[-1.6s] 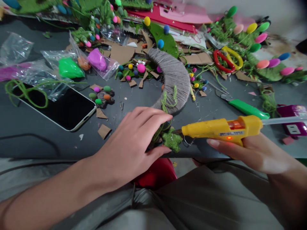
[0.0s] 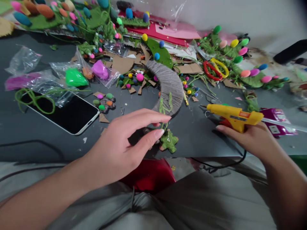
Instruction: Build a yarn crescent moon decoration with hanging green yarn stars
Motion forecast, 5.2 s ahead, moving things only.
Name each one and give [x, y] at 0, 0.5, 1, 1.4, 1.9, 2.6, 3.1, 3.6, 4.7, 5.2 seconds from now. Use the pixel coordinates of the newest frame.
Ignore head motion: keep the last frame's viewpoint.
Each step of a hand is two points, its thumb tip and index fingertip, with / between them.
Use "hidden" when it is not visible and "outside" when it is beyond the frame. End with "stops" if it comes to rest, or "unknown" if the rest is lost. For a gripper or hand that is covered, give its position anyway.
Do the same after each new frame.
green yarn strand: [169, 114] [168, 120] [168, 126] [168, 129] [175, 120] [183, 120] [183, 124] [181, 123] [165, 118] [165, 118]
left hand: [161, 133]/[171, 123] [164, 136]/[170, 135] [165, 140]/[172, 131] [165, 139]/[168, 121] [165, 148]/[170, 141] [149, 155]/[155, 151] [176, 153]/[171, 150] [174, 149]/[171, 153] [158, 129]/[155, 139] [158, 129]/[156, 138]

